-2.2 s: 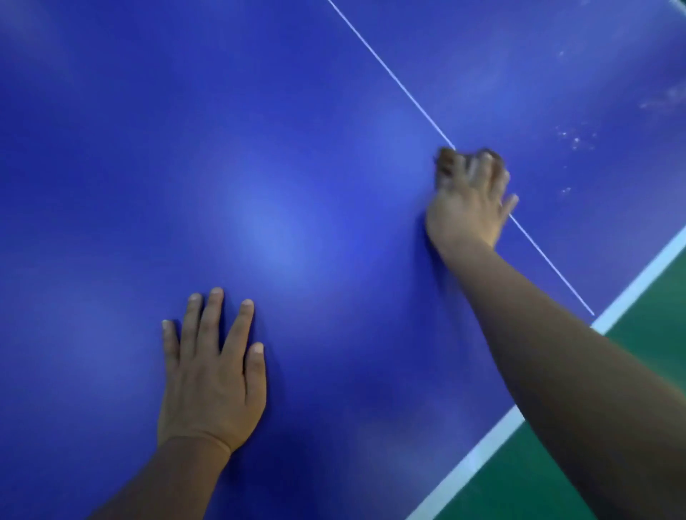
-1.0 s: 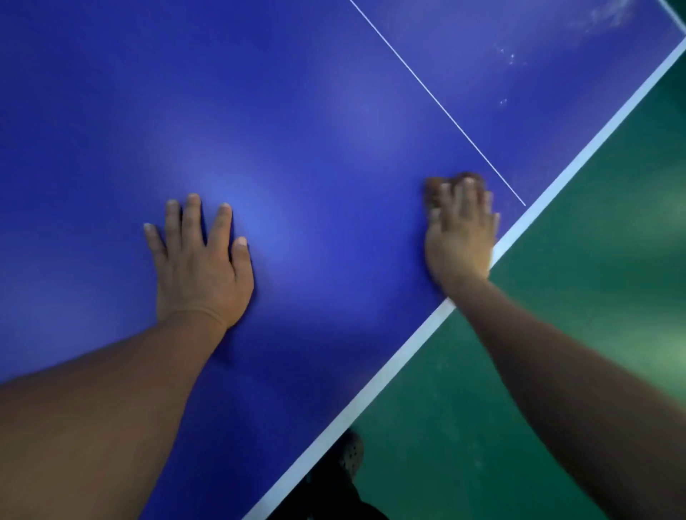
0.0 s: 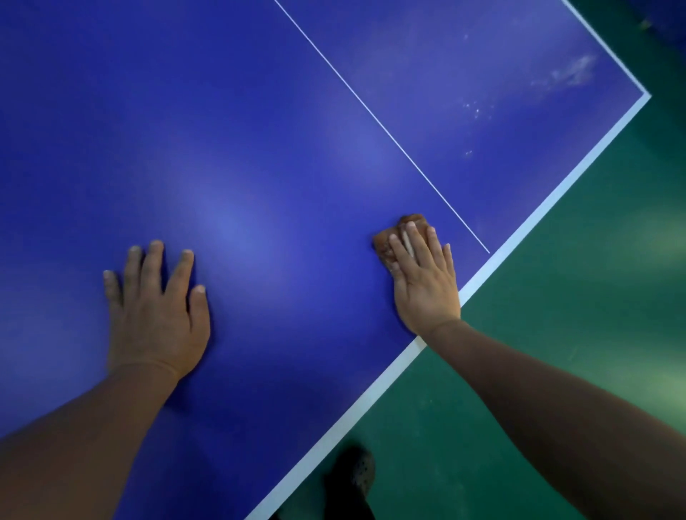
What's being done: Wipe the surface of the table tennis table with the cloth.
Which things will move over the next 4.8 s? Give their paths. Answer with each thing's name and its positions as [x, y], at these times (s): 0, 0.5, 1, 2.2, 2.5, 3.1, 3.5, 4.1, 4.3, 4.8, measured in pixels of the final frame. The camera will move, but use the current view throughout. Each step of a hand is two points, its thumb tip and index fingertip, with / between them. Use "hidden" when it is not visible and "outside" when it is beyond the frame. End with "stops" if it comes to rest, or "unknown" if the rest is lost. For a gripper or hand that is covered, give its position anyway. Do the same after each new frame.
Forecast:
brown cloth: [399, 241] [402, 188] [411, 175] [417, 206] [432, 159] [360, 128] [285, 26] outside outside outside
left hand: [196, 286]/[177, 255] [371, 243]/[346, 222] [379, 243]/[353, 224] [379, 241]/[354, 222] [378, 244]/[355, 224] [337, 138]/[313, 135] [314, 90]/[281, 93] [311, 94]/[281, 95] stops
right hand: [397, 263]/[393, 237] [409, 213]/[396, 189] [432, 201]/[407, 176] [439, 223]/[414, 208] [447, 181]/[426, 164] [382, 138]/[355, 131] [308, 34]/[281, 32] outside [236, 4]/outside outside

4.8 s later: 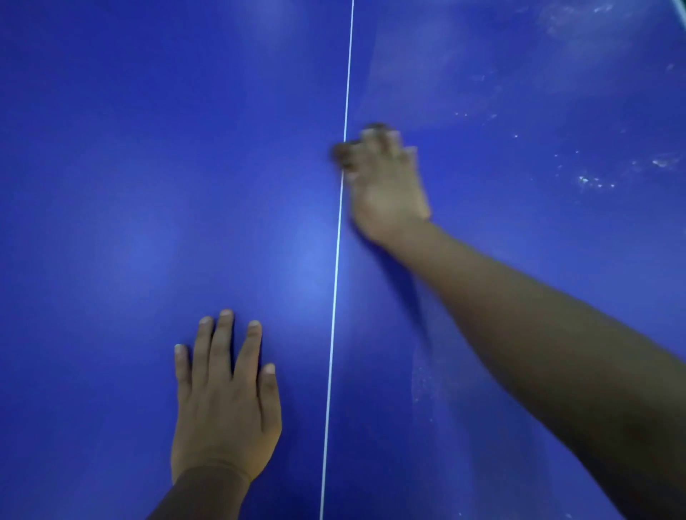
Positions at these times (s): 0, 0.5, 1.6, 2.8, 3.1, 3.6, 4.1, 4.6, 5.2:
brown cloth: [359, 150] [425, 165] [440, 232] outside [600, 439] [554, 507] outside outside outside
left hand: [262, 365]/[247, 328] [262, 363]/[246, 326] [261, 365]/[245, 324] outside outside outside outside outside outside
right hand: [358, 172]/[344, 153] [420, 179]/[408, 163] [445, 262]/[434, 228] outside [591, 470]/[585, 413] outside/[544, 475] outside outside outside

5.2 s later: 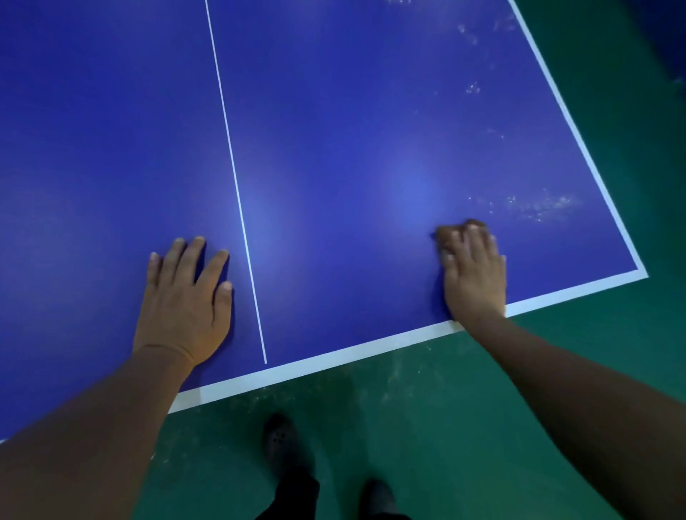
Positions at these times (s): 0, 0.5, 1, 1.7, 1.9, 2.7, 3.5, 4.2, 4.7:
brown cloth: [459, 238] [504, 236] [600, 233] [588, 237] [604, 206] [409, 222] [562, 174] [603, 199] [530, 214]
left hand: [222, 281]/[213, 253] [297, 286]/[277, 261] [450, 293]/[424, 266] [454, 296]/[418, 267] [455, 295]/[419, 266] [451, 286]/[418, 259] [450, 293]/[420, 269] stops
right hand: [452, 254]/[456, 232] [497, 248]/[504, 228] [593, 248]/[591, 231] [587, 254]/[582, 234] [600, 220]/[598, 204] [427, 251]/[404, 225] [566, 192]/[552, 176] [600, 213]/[596, 195] [533, 236]/[524, 210]

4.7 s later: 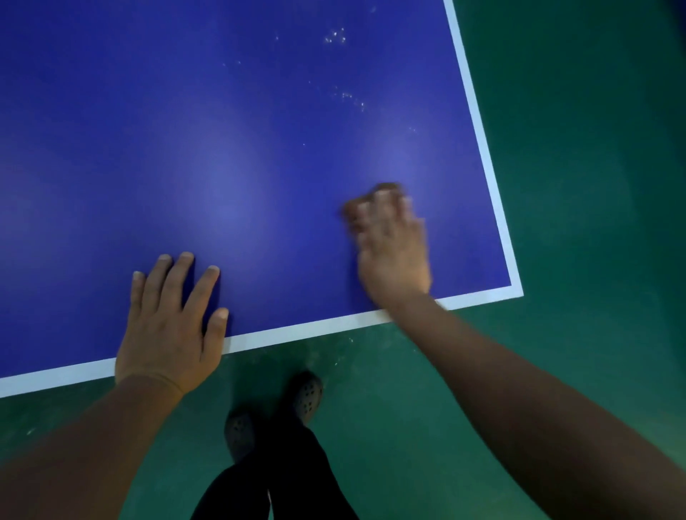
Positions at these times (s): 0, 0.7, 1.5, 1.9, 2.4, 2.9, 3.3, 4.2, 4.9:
brown cloth: [371, 209] [324, 268] [365, 244] [415, 208] [350, 188] [424, 45] [386, 156] [397, 167] [427, 117]
left hand: [219, 306]/[201, 271] [217, 305]/[202, 268] [295, 271]/[262, 247] [324, 242]/[280, 229] [318, 237]/[274, 228] [317, 240]/[277, 229] [319, 241]/[281, 231] [319, 238]/[284, 220] [328, 239]/[289, 225]
right hand: [369, 237]/[368, 203] [320, 305]/[318, 266] [389, 275]/[364, 249] [438, 236]/[414, 211] [369, 217]/[350, 191] [422, 64]/[420, 50] [411, 175]/[383, 161] [407, 192]/[390, 166] [437, 133]/[419, 116]

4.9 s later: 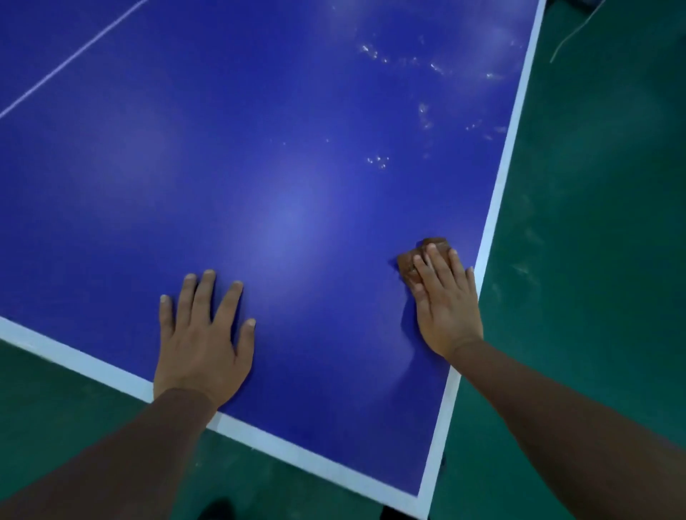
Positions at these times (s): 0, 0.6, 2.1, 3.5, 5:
brown cloth: [421, 263] [354, 225] [283, 168] [243, 16] [364, 98]
left hand: [246, 320]/[230, 287] [294, 261]/[257, 246] [284, 269]/[248, 264] [278, 273]/[250, 261] [405, 275]/[371, 267]
right hand: [419, 282]/[418, 258] [381, 247]/[354, 229] [314, 177]/[285, 170] [248, 25]/[238, 13] [378, 112]/[356, 101]

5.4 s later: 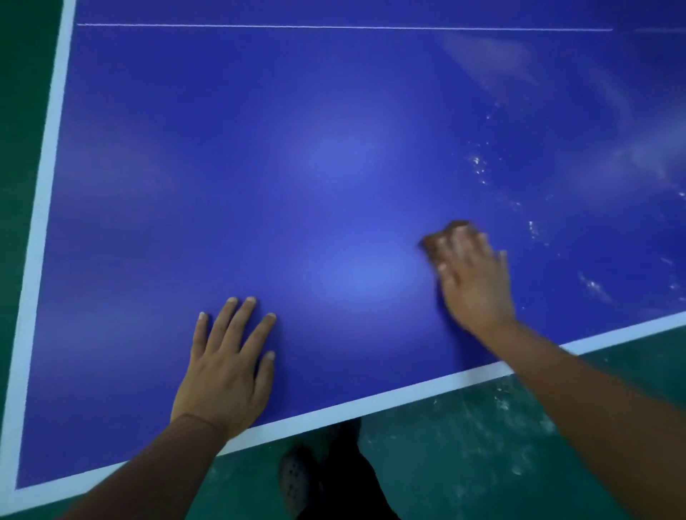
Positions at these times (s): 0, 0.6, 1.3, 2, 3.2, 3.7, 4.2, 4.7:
brown cloth: [446, 242] [525, 285] [516, 276] [428, 155] [452, 30] [506, 37] [482, 34] [440, 124]
left hand: [268, 351]/[266, 318] [266, 352]/[265, 317] [267, 349]/[261, 318] [383, 183]/[369, 177] [388, 149]/[370, 136] stops
right hand: [447, 265]/[445, 241] [515, 305]/[521, 283] [509, 299]/[507, 273] [442, 171]/[422, 161] [445, 41]/[445, 32] [498, 45]/[501, 40] [483, 40]/[482, 37] [460, 124]/[435, 125]

